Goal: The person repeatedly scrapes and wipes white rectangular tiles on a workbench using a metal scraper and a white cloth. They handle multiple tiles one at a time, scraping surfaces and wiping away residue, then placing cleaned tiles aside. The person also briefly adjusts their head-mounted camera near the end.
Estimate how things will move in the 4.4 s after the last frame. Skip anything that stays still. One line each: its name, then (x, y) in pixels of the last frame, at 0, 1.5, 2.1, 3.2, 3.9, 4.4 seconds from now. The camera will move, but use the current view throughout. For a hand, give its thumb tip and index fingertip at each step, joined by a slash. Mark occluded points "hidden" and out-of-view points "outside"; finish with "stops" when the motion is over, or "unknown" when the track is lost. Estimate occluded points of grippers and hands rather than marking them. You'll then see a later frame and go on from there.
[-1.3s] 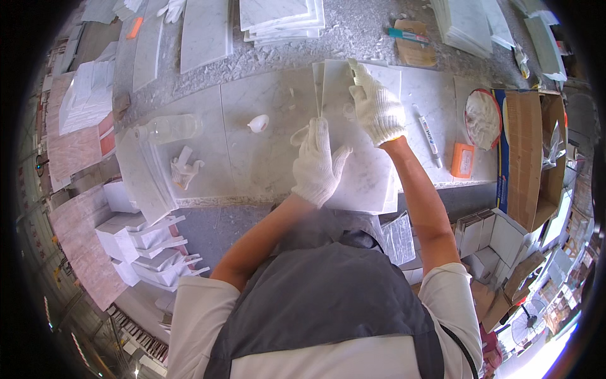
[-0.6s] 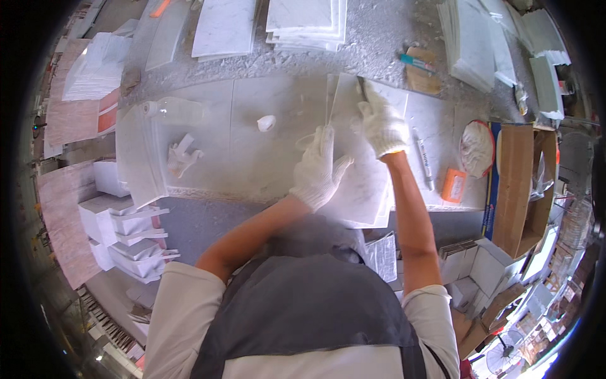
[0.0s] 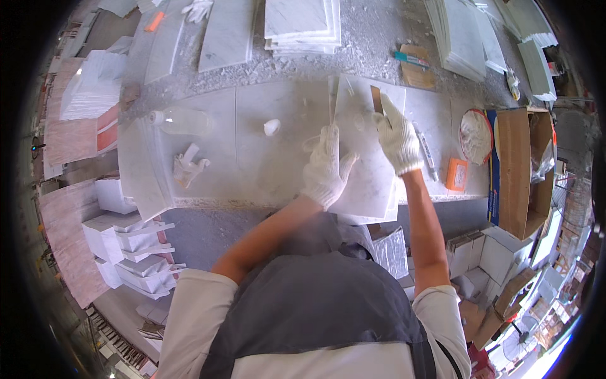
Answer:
metal scraper blade: (377, 100) (382, 166) (414, 206) (383, 140) (380, 156) (377, 157)
left hand: (355, 159)/(333, 128) (350, 155)/(331, 125) (396, 153)/(405, 116) (362, 219)/(379, 200) stops
right hand: (379, 118)/(383, 100) (375, 182)/(392, 163) (401, 217)/(415, 209) (403, 152)/(397, 140) (397, 170)/(394, 158) (397, 163)/(393, 151)

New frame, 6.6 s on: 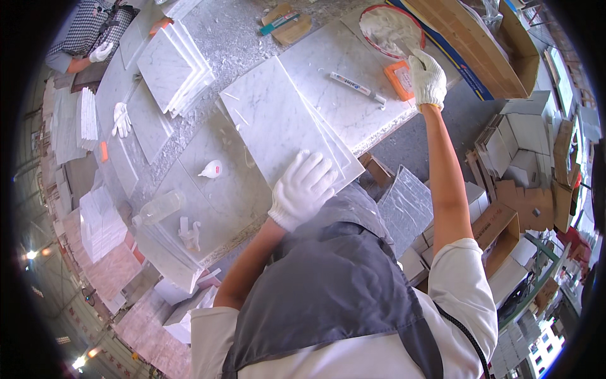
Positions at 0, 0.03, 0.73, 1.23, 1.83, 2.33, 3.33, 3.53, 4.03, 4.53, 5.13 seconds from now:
metal scraper blade: (404, 48) (404, 48) (400, 50) (404, 57) (344, 129) (334, 128) (341, 139) (340, 139) (321, 127) (320, 124) (341, 140)
small white glue bottle: (212, 170) (212, 170) (212, 170) (212, 170) (212, 170) (212, 170) (210, 178) (207, 181) (214, 173) (230, 164) (280, 143)
left hand: (328, 191)/(331, 173) (329, 190)/(331, 174) (329, 189)/(332, 173) (331, 191)/(333, 173) (330, 189)/(334, 172) (329, 191)/(332, 178) (220, 164)/(216, 168) (214, 166)/(207, 167) (229, 166)/(215, 161) (251, 163)/(234, 151) (285, 152)/(276, 135)
right hand: (412, 60)/(415, 54) (411, 59)/(414, 53) (409, 58)/(409, 52) (414, 69)/(415, 63) (359, 141)/(360, 133) (347, 145)/(349, 133) (353, 150)/(346, 137) (349, 151)/(345, 130) (333, 141)/(329, 127) (335, 144)/(325, 127) (352, 158)/(347, 139)

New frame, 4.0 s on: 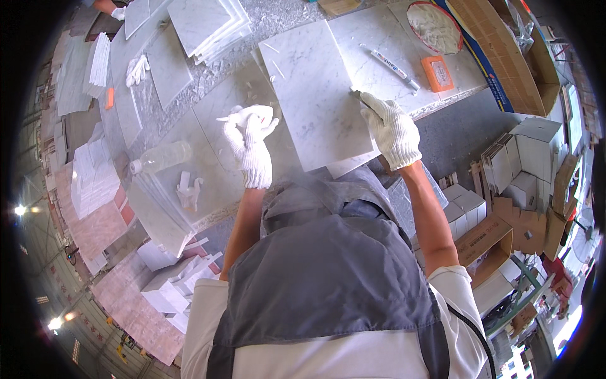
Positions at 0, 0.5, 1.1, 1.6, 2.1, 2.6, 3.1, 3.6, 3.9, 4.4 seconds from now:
metal scraper blade: (358, 96) (356, 94) (374, 114) (378, 118) (378, 118) (380, 118) (381, 117) (382, 117) (382, 117) (395, 126)
small white glue bottle: (239, 119) (262, 110) (321, 99) (335, 105) (337, 103) (337, 102) (337, 102) (337, 102) (338, 102) (268, 94)
left hand: (254, 118)/(238, 110) (282, 116)/(264, 101) (318, 113)/(312, 94) (335, 120)/(320, 102) (338, 118)/(323, 103) (338, 116)/(325, 103) (339, 115)/(324, 104) (339, 115)/(324, 106) (338, 114)/(324, 106) (279, 108)/(265, 94)
right hand: (368, 112)/(365, 98) (368, 116)/(361, 98) (383, 133)/(381, 114) (383, 138)/(384, 119) (385, 139)/(384, 120) (384, 136)/(387, 118) (384, 135)/(387, 118) (386, 135)/(388, 117) (385, 136)/(388, 118) (395, 137)/(397, 120)

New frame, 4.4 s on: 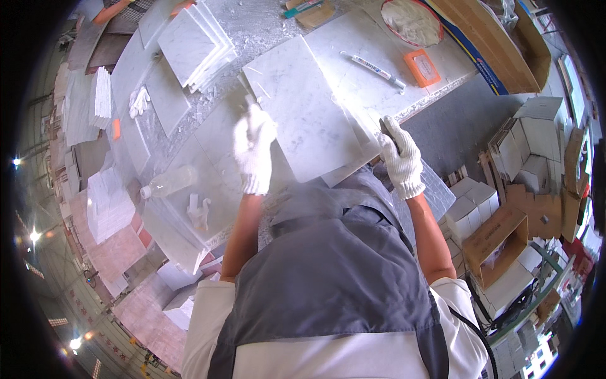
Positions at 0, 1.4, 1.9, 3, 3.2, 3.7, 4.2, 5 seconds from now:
metal scraper blade: (384, 128) (325, 130) (366, 135) (387, 98) (375, 88) (323, 85) (318, 89) (322, 106)
small white glue bottle: (254, 116) hidden (228, 149) stops
left hand: (268, 127)/(254, 115) (290, 135)/(281, 123) (324, 118)/(309, 89) (340, 137)/(343, 92) (342, 116)/(328, 78) (351, 175)/(361, 154) (346, 166)/(359, 155) (345, 166)/(361, 155)
right hand: (385, 140)/(386, 122) (330, 147)/(322, 128) (375, 149)/(372, 142) (393, 119)/(392, 107) (385, 109)/(383, 92) (346, 88)/(337, 79) (341, 90)/(331, 82) (345, 100)/(335, 93)

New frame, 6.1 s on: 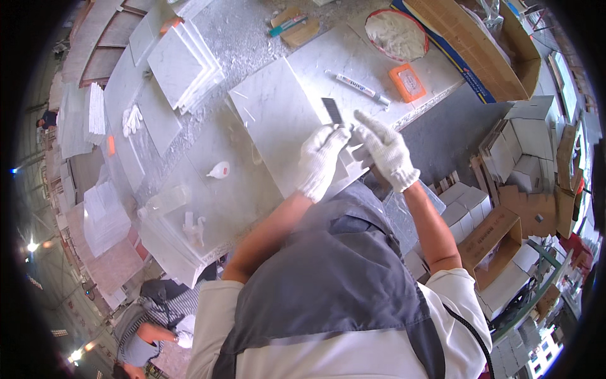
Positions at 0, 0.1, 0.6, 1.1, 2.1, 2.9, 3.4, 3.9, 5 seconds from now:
metal scraper blade: (332, 112) (312, 108) (307, 131) (296, 128) (293, 137) (296, 132) (295, 141) (295, 130) (295, 131)
metal scraper blade: hidden hidden hidden (333, 92) (296, 122) (291, 139) (301, 123) (286, 144) (296, 137)
left hand: (342, 129)/(345, 124) (326, 128)/(330, 127) (304, 146)/(307, 146) (297, 147)/(299, 139) (295, 150)/(299, 152) stops
right hand: (364, 129)/(363, 112) (380, 104)/(378, 90) (377, 44)/(384, 35) (356, 118)/(348, 105) (316, 134)/(307, 120) (311, 149)/(297, 137) (316, 138)/(308, 125) (309, 151)/(301, 136) (316, 143)/(308, 131)

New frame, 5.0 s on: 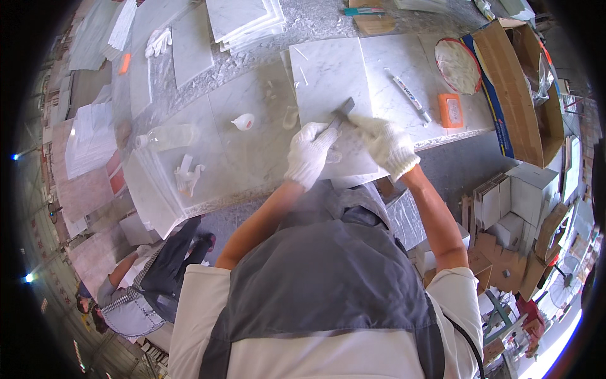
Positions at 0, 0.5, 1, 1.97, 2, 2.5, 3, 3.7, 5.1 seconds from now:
metal scraper blade: (343, 111) (344, 109) (345, 109) (349, 117) (341, 115) (329, 111) (317, 108) (336, 115) (456, 147)
metal scraper blade: (344, 117) (340, 119) (340, 118) (355, 128) (363, 121) (377, 110) (465, 92) (474, 92) (474, 92)
left hand: (334, 129)/(333, 130) (334, 129)/(333, 129) (333, 131)/(331, 126) (331, 130)/(330, 123) (329, 128)/(328, 121) (342, 125)/(342, 114) (304, 131)/(298, 124) (320, 139)/(320, 136) (333, 40)/(314, 21)
right hand: (360, 131)/(354, 116) (354, 133)/(352, 117) (357, 129)/(358, 109) (367, 146)/(367, 127) (371, 142)/(374, 122) (381, 127)/(393, 110) (475, 105)/(474, 99) (484, 93)/(494, 81) (448, 156)/(436, 147)

